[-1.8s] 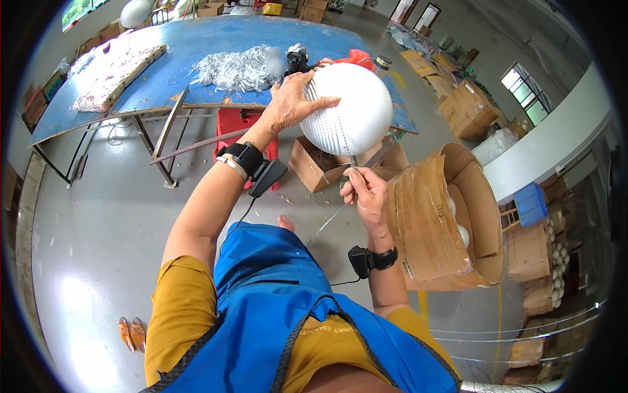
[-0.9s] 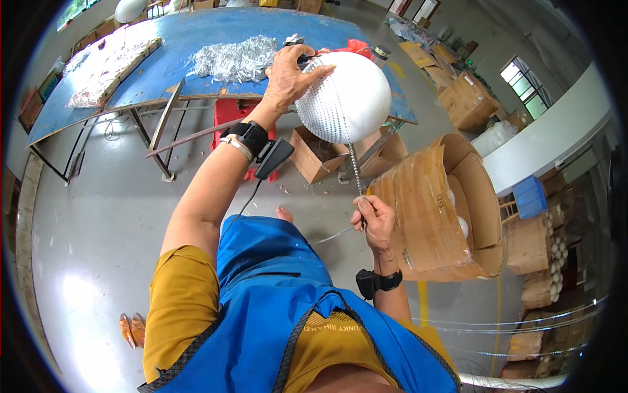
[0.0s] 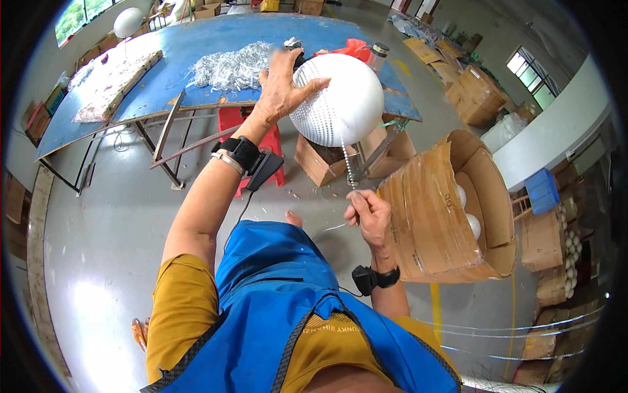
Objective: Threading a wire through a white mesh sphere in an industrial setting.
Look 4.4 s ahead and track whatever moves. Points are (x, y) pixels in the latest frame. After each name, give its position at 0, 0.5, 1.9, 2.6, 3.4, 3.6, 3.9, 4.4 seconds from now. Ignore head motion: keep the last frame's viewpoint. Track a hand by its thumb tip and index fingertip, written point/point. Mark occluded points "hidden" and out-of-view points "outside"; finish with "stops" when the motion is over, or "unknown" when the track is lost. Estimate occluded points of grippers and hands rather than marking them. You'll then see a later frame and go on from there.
white foam sphere with mirror tiles: (337, 100) (337, 109) (340, 112) (337, 107) (340, 118) (340, 114) (338, 106) (342, 115)
silver mirror tile strip: (350, 175) (349, 180) (338, 189) (340, 192) (337, 192) (334, 185) (338, 193) (338, 193)
left hand: (327, 88)/(298, 56) (329, 77)/(314, 71) (332, 74)/(316, 78) (335, 88)/(319, 59) (331, 68)/(316, 85) (338, 110)/(317, 69) (330, 79)/(310, 57) (322, 67)/(315, 73)
right hand: (356, 196)/(348, 199) (354, 204)/(345, 207) (339, 215)/(330, 218) (340, 226)/(332, 227) (336, 216)/(327, 219) (332, 211)/(324, 214) (337, 235)/(330, 237) (339, 227)/(332, 230)

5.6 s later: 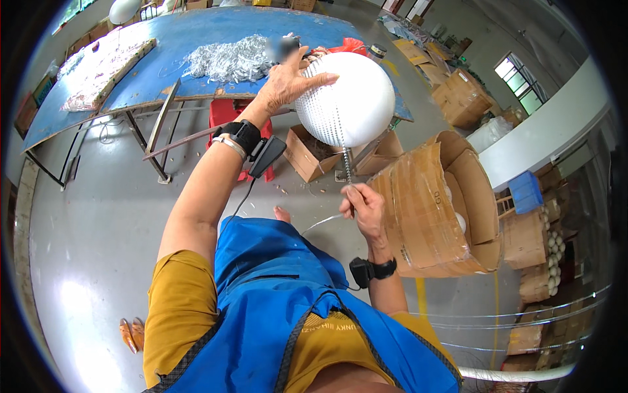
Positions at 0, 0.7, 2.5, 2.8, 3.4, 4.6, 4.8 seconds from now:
silver mirror tile strip: (348, 169) (354, 185) (354, 171) (360, 162) (359, 168) (365, 176) (362, 172)
left hand: (333, 83)/(304, 50) (330, 69)/(313, 66) (327, 69)/(301, 54) (327, 56)/(310, 63) (332, 65)/(304, 49) (334, 59)/(313, 60) (329, 53)/(312, 67)
right hand: (352, 188)/(343, 192) (362, 223)/(353, 226) (364, 193)/(353, 199) (367, 180)/(357, 186) (368, 191)/(358, 196) (373, 208)/(364, 212) (368, 201)/(359, 205)

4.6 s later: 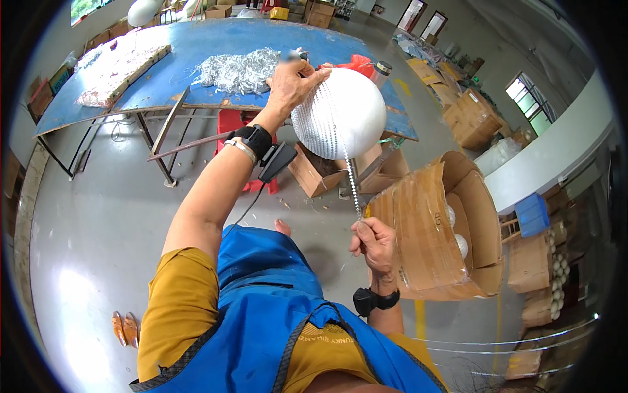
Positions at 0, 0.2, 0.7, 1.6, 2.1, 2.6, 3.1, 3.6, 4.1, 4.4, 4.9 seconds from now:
white foam sphere with mirror tiles: (339, 114) (338, 113) (339, 109) (338, 112) (339, 120) (341, 122) (339, 122) (339, 118) (340, 125) stops
silver mirror tile strip: (355, 193) (353, 188) (348, 173) (351, 188) (342, 194) (339, 190) (337, 187) (335, 184) (332, 195) (329, 190) (331, 178)
left hand: (329, 74)/(310, 75) (324, 68)/(310, 81) (327, 97)/(302, 62) (330, 83)/(316, 70) (332, 92)/(318, 77) (333, 100)/(317, 83) (335, 100)/(321, 81) (342, 102)/(319, 71) (337, 91)/(320, 81) (337, 105)/(321, 84) (335, 92)/(316, 76)
right hand: (361, 224)/(352, 229) (357, 217)/(348, 221) (353, 189)/(343, 193) (355, 220)/(345, 225) (343, 238)/(333, 241) (338, 215)/(329, 219) unknown

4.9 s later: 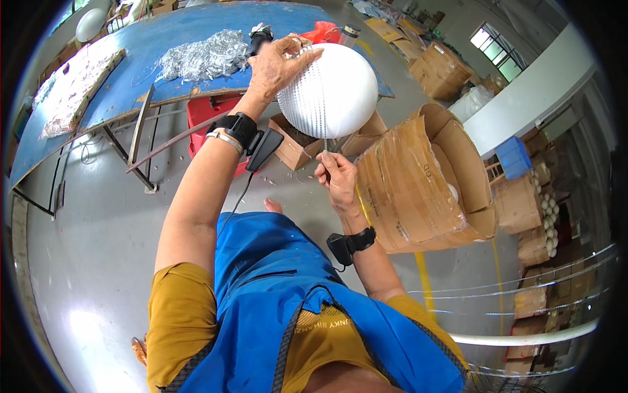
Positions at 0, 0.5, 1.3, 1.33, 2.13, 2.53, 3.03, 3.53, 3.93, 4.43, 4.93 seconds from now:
silver mirror tile strip: (326, 145) (323, 133) (332, 133) (333, 132) (324, 129) (326, 127) (330, 127) (332, 126) (332, 123) (330, 121) (330, 112)
left hand: (319, 59)/(294, 46) (317, 83)/(291, 44) (314, 66)/(292, 41) (313, 65)/(289, 39) (301, 55)/(290, 51) (304, 54)/(292, 49) (310, 54)/(296, 50) (310, 54)/(297, 52) (308, 50)/(300, 53) (317, 91)/(295, 44) (309, 75)/(292, 47)
right hand: (328, 154)/(318, 160) (325, 138)/(318, 148) (337, 140)/(328, 142) (337, 139)/(328, 141) (330, 133)/(321, 137) (327, 133)/(322, 138) (332, 131)/(324, 136) (333, 129)/(327, 134) (332, 127)/(328, 132) (332, 125)/(326, 134) (330, 119)/(324, 130)

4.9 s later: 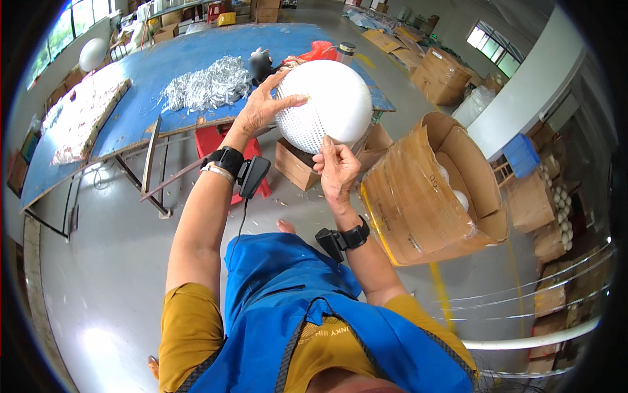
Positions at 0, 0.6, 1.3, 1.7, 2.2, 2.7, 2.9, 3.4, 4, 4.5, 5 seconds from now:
white foam sphere with mirror tiles: (324, 107) (320, 107) (318, 96) (312, 98) stops
silver mirror tile strip: hidden hidden hidden hidden hidden hidden hidden hidden (561, 288) (577, 262) (562, 211)
left hand: (302, 102)/(286, 75) (304, 105)/(288, 73) (312, 153)/(287, 91) (290, 149)/(272, 107) (181, 225)/(166, 216) (200, 284)/(188, 276) unknown
right hand: (327, 142)/(322, 153) (323, 145)/(318, 156) (456, 176)/(453, 176) (439, 158)/(434, 157) (399, 91)/(384, 98) (384, 89)/(370, 95) (382, 92)/(370, 97) (453, 102)/(452, 107) unknown

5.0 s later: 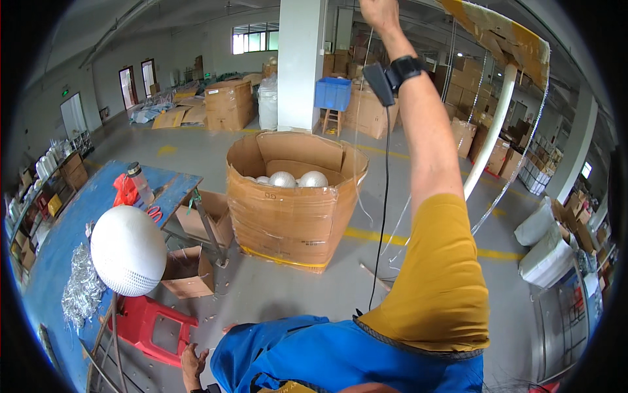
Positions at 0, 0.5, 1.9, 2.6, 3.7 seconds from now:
silver mirror tile strip: (359, 108) (384, 76) (233, 294) (230, 345) (232, 328)
left hand: (207, 355)/(196, 348) (227, 347)/(215, 338) (188, 361)/(192, 366) (190, 356)/(198, 362) (204, 359)/(209, 362)
right hand: outside outside/(391, 2) (288, 202)/(283, 208) (280, 263)/(281, 272) (240, 304)/(249, 309)

